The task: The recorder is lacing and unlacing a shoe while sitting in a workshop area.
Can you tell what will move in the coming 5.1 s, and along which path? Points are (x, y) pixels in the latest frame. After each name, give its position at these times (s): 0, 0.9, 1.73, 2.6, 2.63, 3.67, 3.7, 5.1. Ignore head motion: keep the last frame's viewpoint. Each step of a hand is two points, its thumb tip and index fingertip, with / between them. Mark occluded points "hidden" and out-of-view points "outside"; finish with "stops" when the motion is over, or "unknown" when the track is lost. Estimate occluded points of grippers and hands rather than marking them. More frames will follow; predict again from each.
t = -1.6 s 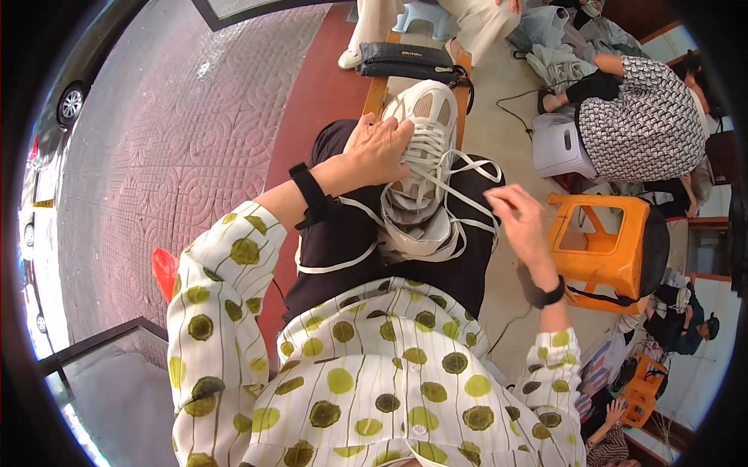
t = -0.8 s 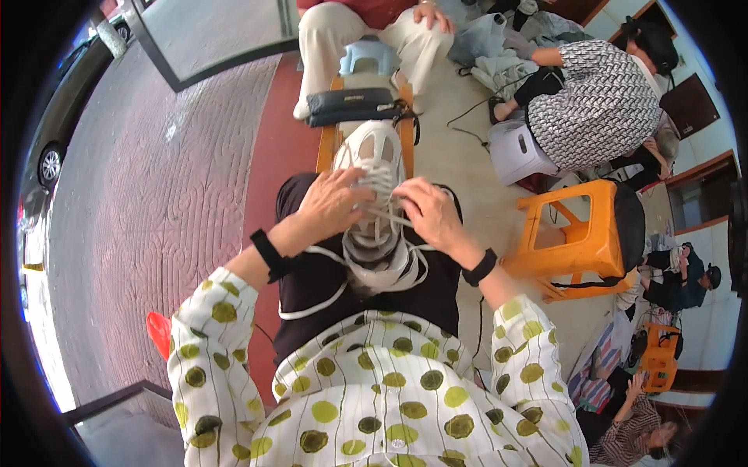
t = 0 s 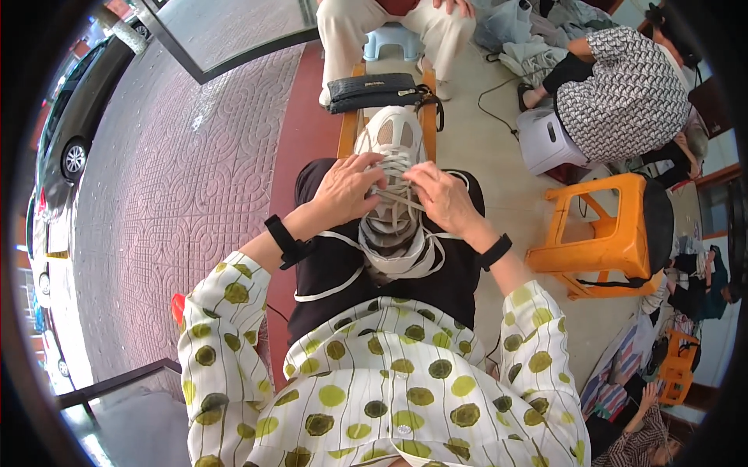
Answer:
white shoelace: (396, 184) (400, 189) (405, 187) (381, 196) (383, 195) (397, 178) stops
left hand: (373, 198)/(378, 184) (372, 205)/(377, 191) (387, 215)/(390, 211) (226, 255)/(223, 252) (220, 257)/(218, 254) (368, 194)/(365, 185) (370, 193)/(366, 183) (378, 189)/(374, 181)
right hand: (419, 187)/(411, 176) (438, 211)/(434, 192) (436, 182)/(434, 167) (423, 192)/(420, 187) (422, 193)/(419, 188) (407, 205)/(402, 192) (412, 203)/(406, 190) (422, 196)/(416, 179)

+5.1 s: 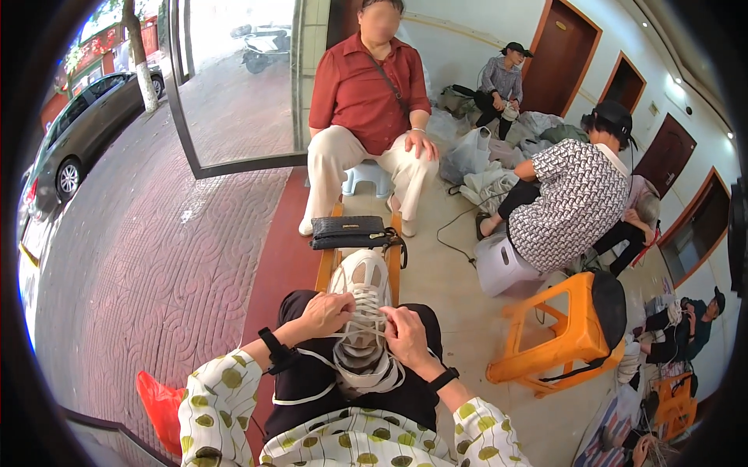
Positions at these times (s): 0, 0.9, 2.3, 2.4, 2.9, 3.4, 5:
white and beige sneaker: (363, 313) (363, 316) (359, 327) (355, 330) (361, 319) stops
left hand: (350, 317)/(347, 311) (349, 332)/(346, 313) (290, 390)/(296, 395) (298, 403)/(298, 402) (288, 394)/(282, 386) (298, 386)/(296, 375) (278, 389)/(278, 378)
right hand: (388, 324)/(383, 310) (375, 334)/(378, 307) (404, 313)/(398, 298) (404, 316)/(399, 301) (463, 365)/(461, 356) (368, 379)/(365, 362) (424, 407)/(429, 410)

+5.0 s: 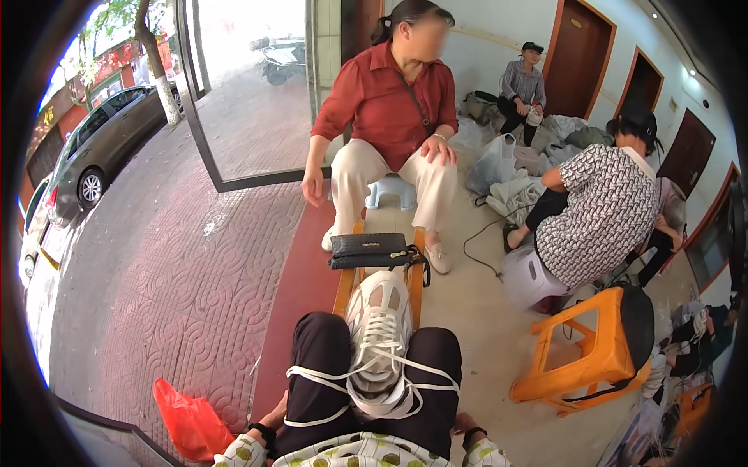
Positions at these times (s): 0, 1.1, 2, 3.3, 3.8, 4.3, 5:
left hand: (296, 404)/(297, 393) (315, 418)/(318, 399) (319, 402)/(315, 393) (367, 340)/(364, 330) (368, 333)/(364, 326) (366, 334)/(363, 325) (383, 356)/(378, 344)
right hand: (445, 426)/(450, 429) (454, 419)/(451, 424) (379, 402)/(379, 404) (406, 346)/(404, 328) (410, 339)/(407, 321) (410, 340)/(410, 316) (381, 428)/(379, 424)

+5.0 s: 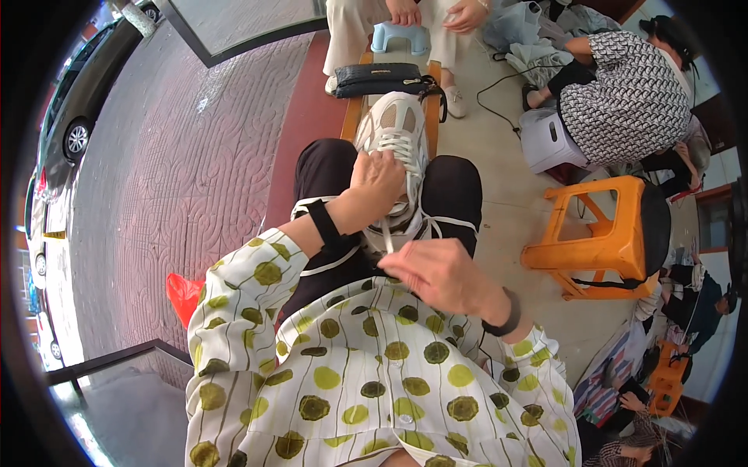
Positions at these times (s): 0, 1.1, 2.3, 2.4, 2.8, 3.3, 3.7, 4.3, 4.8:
left hand: (395, 189)/(389, 176) (233, 176)/(240, 166) (375, 203)/(379, 202) (374, 177)/(378, 174) (363, 177)/(365, 173) (362, 169)/(360, 168) (364, 164)/(361, 163) (369, 174)/(368, 172) (378, 183)/(376, 163)
right hand: (396, 269)/(394, 262) (546, 208)/(543, 194) (428, 176)/(429, 175) (431, 172)/(432, 172) (427, 181)/(428, 180) (428, 183)/(426, 183) (424, 182)/(428, 179) (421, 182)/(425, 179) (413, 189)/(420, 176)

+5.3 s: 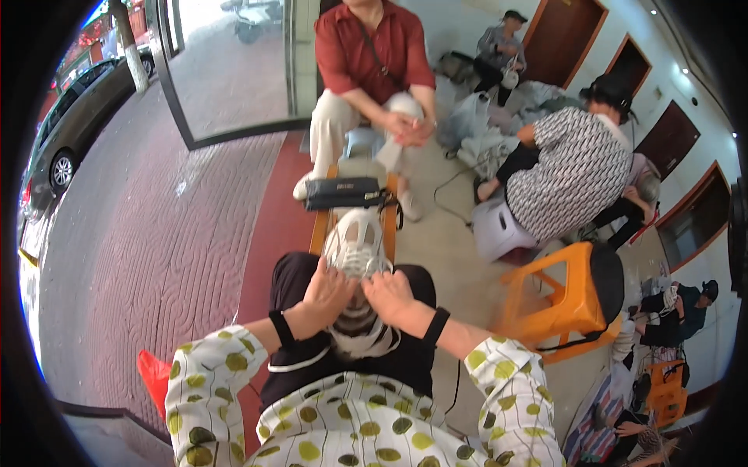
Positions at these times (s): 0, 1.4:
left hand: (338, 298)/(346, 284) (363, 293)/(360, 286)
right hand: (375, 297)/(370, 288) (357, 310)/(356, 310)

